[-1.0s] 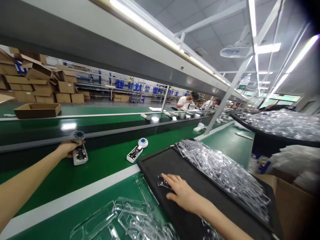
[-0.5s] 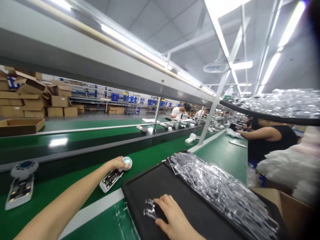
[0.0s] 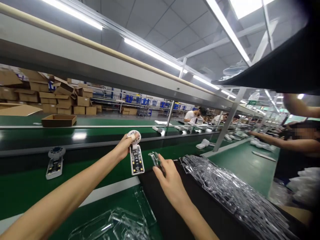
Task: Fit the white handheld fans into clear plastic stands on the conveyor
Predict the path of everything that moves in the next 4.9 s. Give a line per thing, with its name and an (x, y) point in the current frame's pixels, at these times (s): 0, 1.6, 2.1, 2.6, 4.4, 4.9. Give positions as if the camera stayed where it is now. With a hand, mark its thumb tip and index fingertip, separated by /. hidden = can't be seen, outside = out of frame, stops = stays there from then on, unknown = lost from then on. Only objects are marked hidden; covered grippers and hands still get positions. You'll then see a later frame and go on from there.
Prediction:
white handheld fan: (136, 155) hidden (101, 161) (101, 161) hidden hidden
clear plastic stand: (156, 161) hidden (101, 165) (101, 165) hidden hidden
black tray of clear stands: (210, 203) (210, 203) (212, 231) (221, 235) outside (285, 217)
right hand: (157, 166)/(157, 154) (235, 196)/(230, 195) outside outside unknown

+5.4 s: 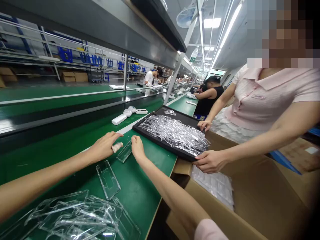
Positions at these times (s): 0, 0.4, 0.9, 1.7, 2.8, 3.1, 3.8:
black tray of clear stands: (173, 132) (169, 133) (167, 137) (174, 134) stops
clear plastic stand: (125, 151) (127, 157) (123, 161) (112, 166) (113, 153) (99, 147) (64, 134)
white handheld fan: (122, 117) (122, 117) (122, 117) (100, 124) (47, 140) (50, 135) (11, 124)
left hand: (121, 143)/(122, 136) (139, 149)/(135, 142) (126, 162)/(127, 155) (116, 124)/(112, 116) (47, 109)/(59, 112) (46, 108)/(58, 109) (16, 100)/(36, 105)
right hand: (130, 138)/(127, 137) (166, 147)/(164, 145) (158, 150)/(156, 148) (120, 164)/(112, 160) (124, 150)/(114, 152) unknown

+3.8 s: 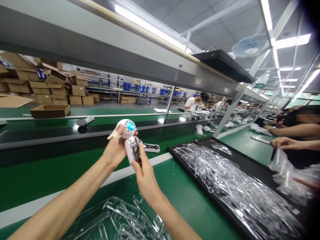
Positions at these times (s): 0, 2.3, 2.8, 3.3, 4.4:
clear plastic stand: (135, 151) hidden hidden (16, 177) (16, 177)
white handheld fan: (131, 143) hidden hidden outside outside
white handheld fan: (149, 147) (149, 147) (149, 147) (149, 147) (53, 169)
bunch of clear plastic stands: (198, 159) (197, 157) (186, 166) (146, 188) (136, 196)
right hand: (133, 161)/(140, 142) (207, 152)/(216, 154) (197, 158)/(195, 156) (147, 209)/(149, 192) (139, 165)/(136, 168)

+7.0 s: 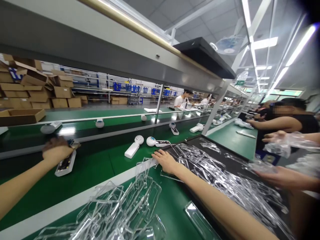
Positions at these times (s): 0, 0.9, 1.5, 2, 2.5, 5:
white handheld fan: (66, 159) outside outside outside hidden hidden
clear plastic stand: (65, 164) outside outside outside hidden hidden
white handheld fan: (134, 147) (115, 143) (83, 150) (93, 146) hidden hidden
clear plastic stand: (150, 162) (128, 146) (110, 151) (111, 155) hidden hidden
left hand: (84, 142)/(81, 141) (115, 121)/(116, 124) (97, 124)/(104, 126) (111, 139)/(110, 136) unknown
right hand: (164, 165)/(153, 156) (127, 152)/(131, 138) (107, 162)/(117, 138) (125, 141)/(113, 153) (153, 173)/(136, 168) (154, 169)/(142, 166)

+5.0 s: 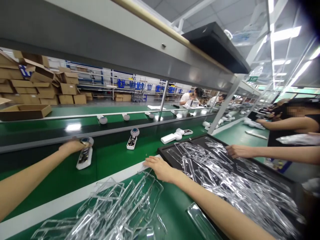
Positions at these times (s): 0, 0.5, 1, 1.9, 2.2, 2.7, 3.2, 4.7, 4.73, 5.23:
white handheld fan: (133, 139) (126, 142) (125, 142) (115, 142) (116, 141) (122, 145) (84, 154) hidden hidden hidden
clear plastic stand: (149, 167) (152, 162) (144, 162) (124, 150) (128, 149) (133, 156) (82, 159) hidden hidden hidden
white handheld fan: (171, 137) (171, 137) (171, 137) (171, 137) (171, 137) (171, 137) (171, 137) (90, 156) (84, 157) hidden
clear plastic stand: (176, 176) (176, 176) (176, 176) (176, 176) (176, 176) (176, 176) (172, 172) (113, 157) (112, 158) (99, 160)
right hand: (156, 168)/(143, 164) (161, 161)/(151, 154) (149, 170)/(145, 157) (124, 156)/(129, 141) (126, 159)/(130, 139) (147, 143)/(136, 151) (173, 176)/(170, 169) (119, 166)/(119, 142) (117, 165)/(119, 142) (106, 171)/(116, 142)

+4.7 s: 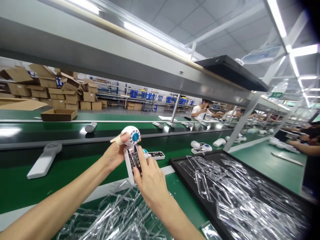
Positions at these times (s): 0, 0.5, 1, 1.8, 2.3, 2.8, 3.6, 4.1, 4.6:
white handheld fan: (132, 153) hidden (120, 158) (96, 152) (33, 165) (33, 165) (33, 165) hidden hidden
clear plastic stand: (134, 160) (128, 159) (134, 156) (90, 157) hidden hidden hidden hidden hidden
white handheld fan: (153, 155) (153, 155) (153, 155) (153, 155) (118, 162) (125, 156) (123, 150) (135, 152) (101, 159)
clear plastic stand: hidden hidden hidden (148, 196) (155, 194) (131, 161) (132, 161) (153, 159) (90, 163)
left hand: (133, 134)/(136, 134) (123, 128)/(127, 127) (133, 148)/(131, 142) (98, 146)/(88, 147) (115, 156)/(109, 154) (129, 142)/(127, 145) (135, 146)/(134, 147) (157, 150)/(151, 143) (118, 145)/(112, 141)
right hand: (135, 169)/(137, 148) (128, 171)/(136, 147) (151, 144)/(139, 146) (153, 195)/(148, 191) (177, 202)/(156, 184) (132, 169)/(135, 153) (135, 164)/(136, 149) (164, 143)/(153, 155) (175, 210)/(160, 199)

